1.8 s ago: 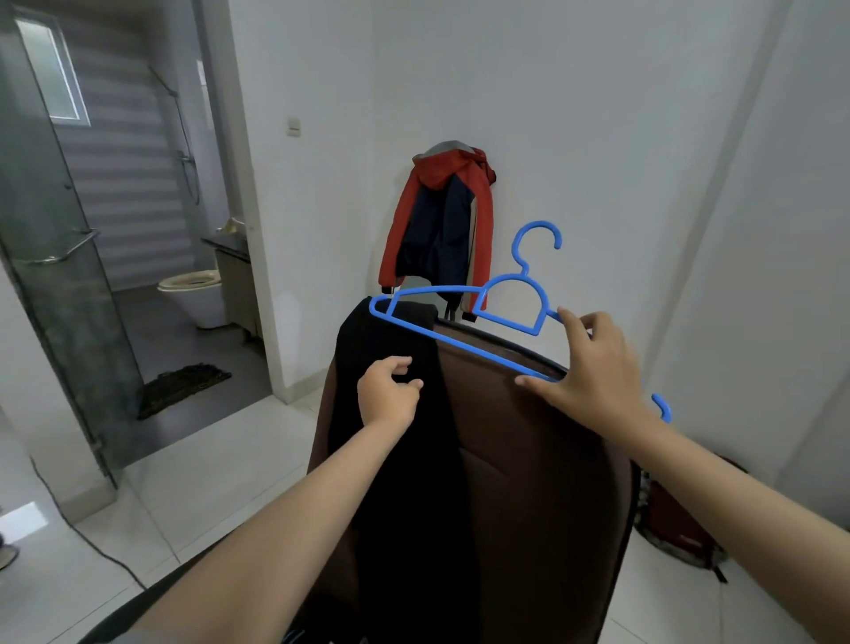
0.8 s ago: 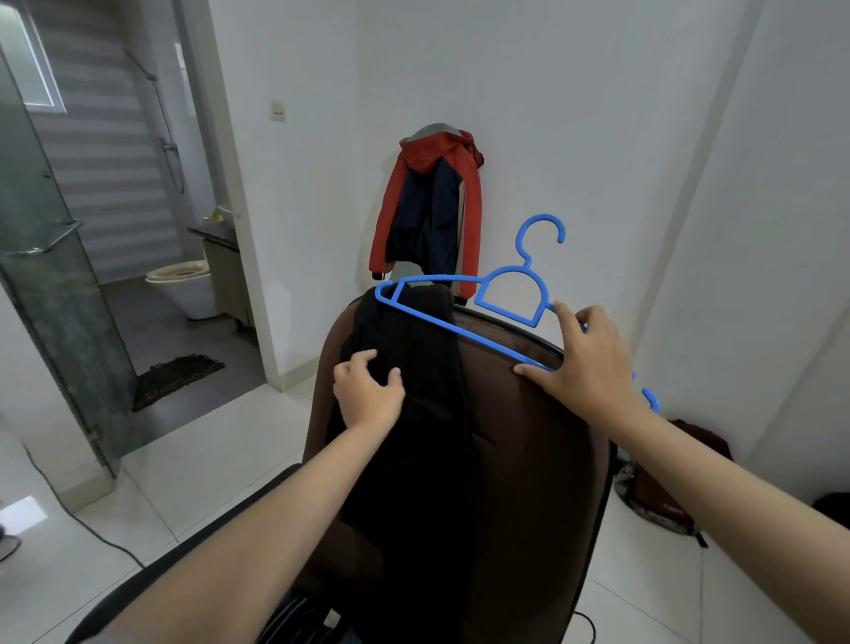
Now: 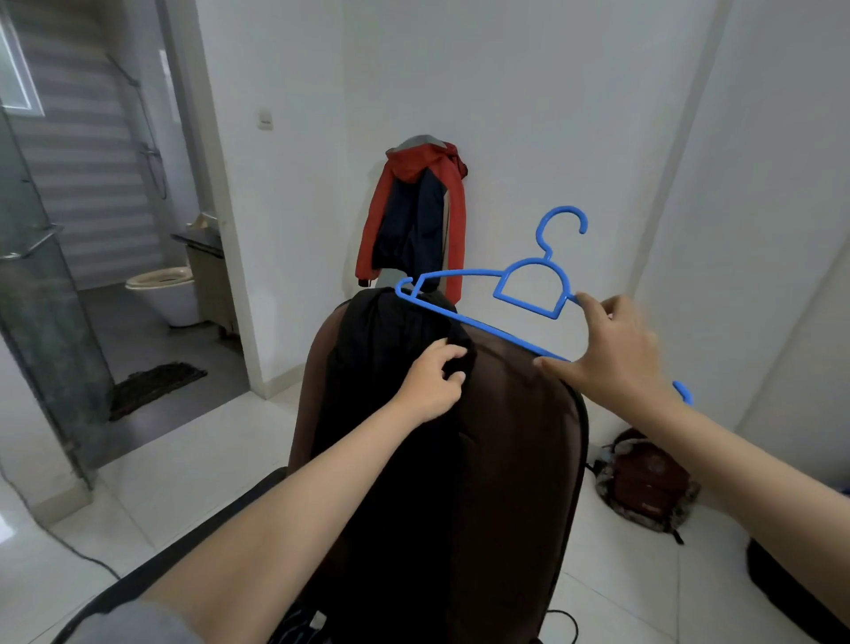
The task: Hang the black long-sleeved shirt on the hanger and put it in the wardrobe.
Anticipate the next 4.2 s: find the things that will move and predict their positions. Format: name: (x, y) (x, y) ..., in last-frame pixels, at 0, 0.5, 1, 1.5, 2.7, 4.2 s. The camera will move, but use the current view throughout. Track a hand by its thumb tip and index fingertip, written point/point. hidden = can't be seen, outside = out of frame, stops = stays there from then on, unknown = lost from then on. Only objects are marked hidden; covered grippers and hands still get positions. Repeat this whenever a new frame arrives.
blue plastic hanger: (531, 303) (547, 307) (541, 316) (553, 330) (543, 308) (382, 355)
black long-sleeved shirt: (392, 458) (401, 453) (401, 452) (396, 460) (391, 450) (167, 631)
left hand: (462, 371)/(465, 346) (409, 345)/(398, 316) (386, 350)/(380, 323) (383, 377)/(381, 355) (403, 268)/(417, 267) (294, 264)/(335, 231)
right hand: (535, 361)/(574, 296) (554, 369)/(594, 304) (547, 374)/(588, 310) (564, 391)/(604, 326) (551, 380)/(598, 308) (387, 464)/(491, 352)

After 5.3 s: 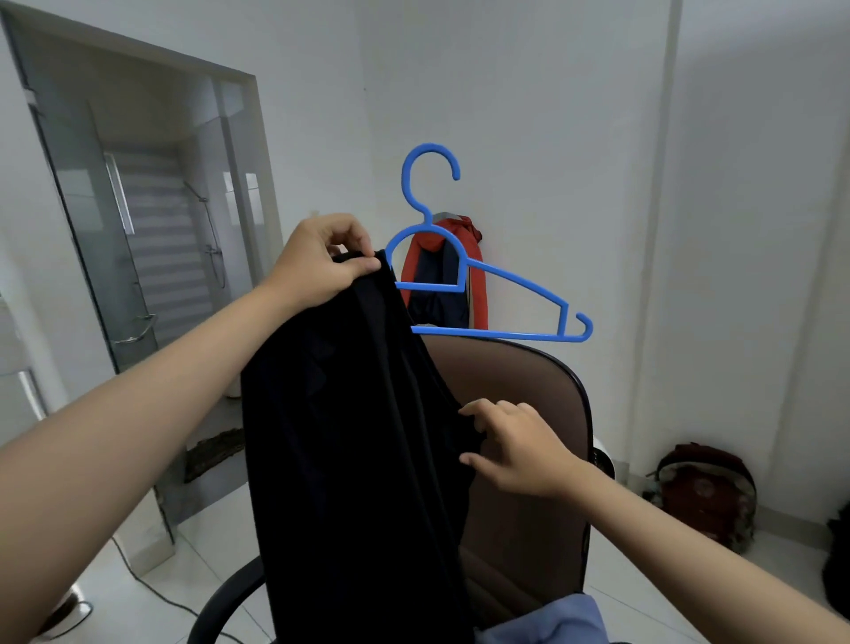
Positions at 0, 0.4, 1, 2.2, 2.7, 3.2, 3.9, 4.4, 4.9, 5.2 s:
blue plastic hanger: (428, 281) (379, 303) (436, 328) (472, 331) (599, 284) outside hidden hidden hidden hidden
black long-sleeved shirt: (359, 465) (345, 478) (400, 501) (438, 510) (544, 495) outside hidden hidden outside outside
left hand: (375, 264)/(367, 257) (322, 280)/(324, 272) (374, 308)/(387, 302) (377, 326)/(387, 315) (436, 308)/(432, 309) (746, 333)/(713, 221) outside outside outside outside
right hand: (462, 456)/(460, 414) (511, 439)/(519, 424) (539, 360)/(533, 345) (548, 321)/(546, 316) (707, 261)/(700, 259) outside unknown

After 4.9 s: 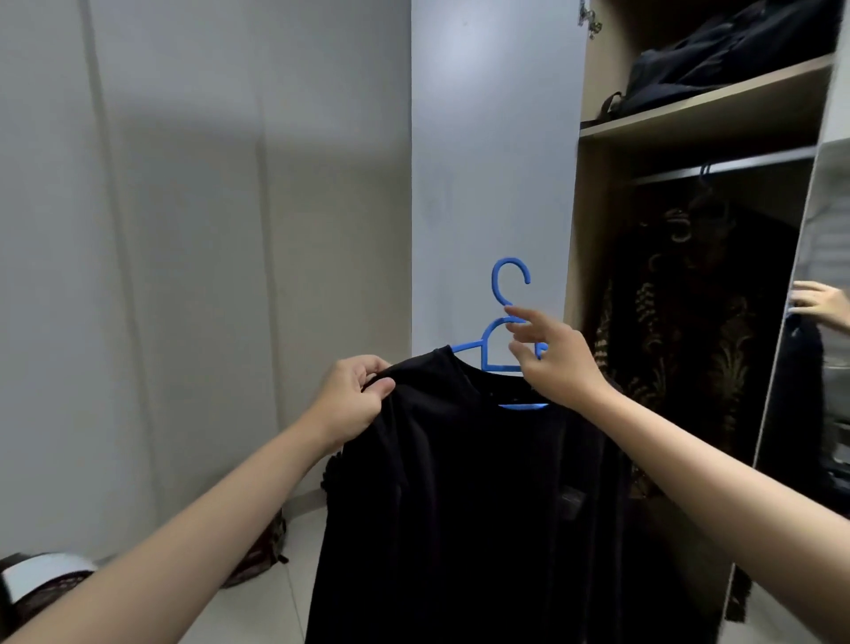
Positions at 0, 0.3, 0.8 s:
blue plastic hanger: (511, 363) (516, 341) (566, 291)
black long-sleeved shirt: (471, 511) (476, 492) (539, 398)
left hand: (388, 381)/(401, 386) (407, 363)/(421, 343) (490, 312)/(497, 295)
right hand: (512, 344)/(505, 309) (511, 334)/(514, 288) (553, 281)/(564, 251)

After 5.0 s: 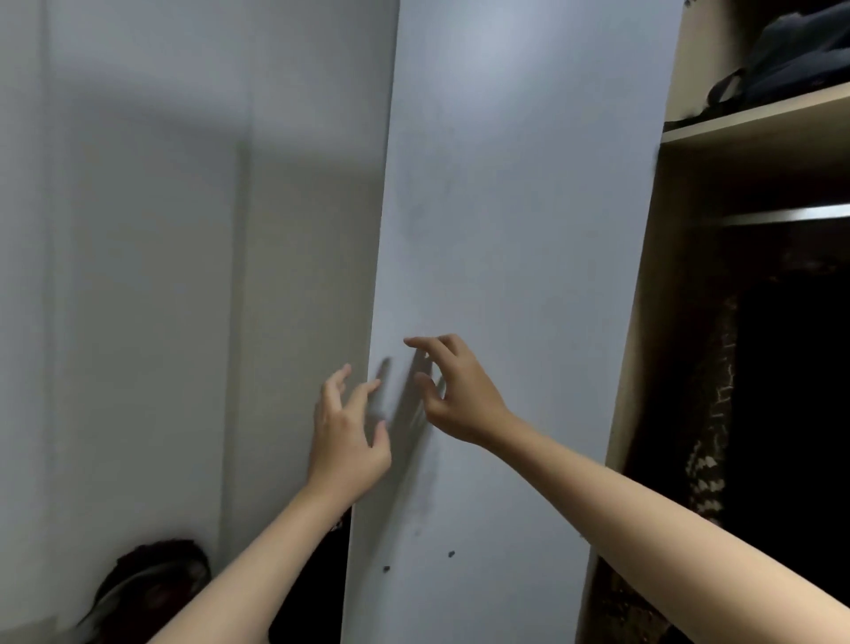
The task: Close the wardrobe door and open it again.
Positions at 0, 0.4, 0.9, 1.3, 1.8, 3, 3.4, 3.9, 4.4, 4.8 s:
white wardrobe door with metal handle: (505, 312) (491, 319) (550, 441) (791, 456) outside outside stops
left hand: (381, 425)/(381, 386) (370, 438)/(383, 407) (520, 549)/(517, 512) outside outside outside unknown
right hand: (420, 374)/(407, 338) (392, 358)/(376, 325) (531, 418)/(543, 363) outside outside outside unknown

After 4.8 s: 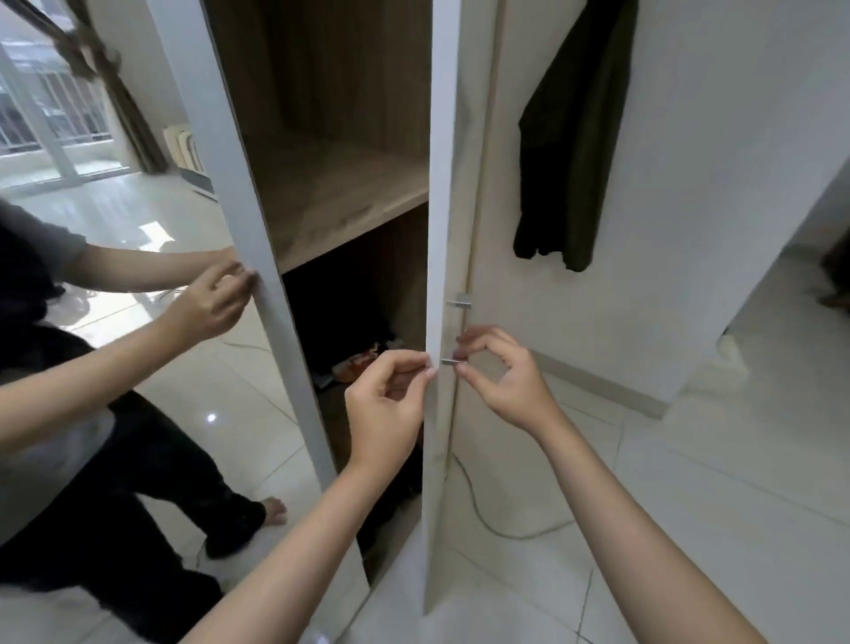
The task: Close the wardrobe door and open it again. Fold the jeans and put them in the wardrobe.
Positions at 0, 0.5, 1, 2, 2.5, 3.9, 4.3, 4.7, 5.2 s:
white wardrobe door with metal handle: (454, 279) (540, 252) (628, 189) (634, 173) (645, 176) hidden hidden hidden hidden
left hand: (431, 370)/(431, 360) (554, 370)/(560, 354) (625, 301)/(626, 245) (611, 249)/(603, 198) (547, 255)/(529, 204) unknown
right hand: (457, 366)/(457, 359) (592, 303)/(608, 257) (683, 265)/(724, 207) (670, 226)/(739, 156) (577, 240)/(621, 183) unknown

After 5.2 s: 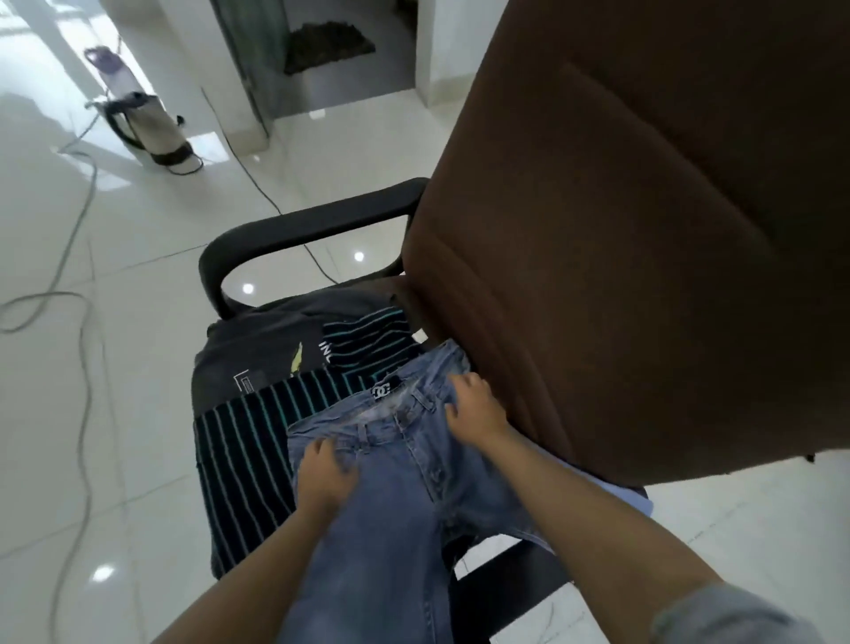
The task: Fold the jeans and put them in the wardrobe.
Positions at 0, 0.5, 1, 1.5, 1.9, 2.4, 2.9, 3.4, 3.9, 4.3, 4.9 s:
blue jeans: (405, 511) (411, 495) (411, 494) (414, 507) (393, 543) hidden hidden hidden hidden hidden hidden
left hand: (362, 458)/(344, 442) (334, 452)/(321, 448) (314, 459)/(317, 449) (314, 465)/(322, 450) (311, 452)/(308, 434) (342, 591)/(332, 551) unknown
right hand: (449, 398)/(450, 373) (444, 384)/(443, 355) (438, 389)/(435, 352) (463, 370)/(446, 357) (484, 385)/(463, 386) outside unknown

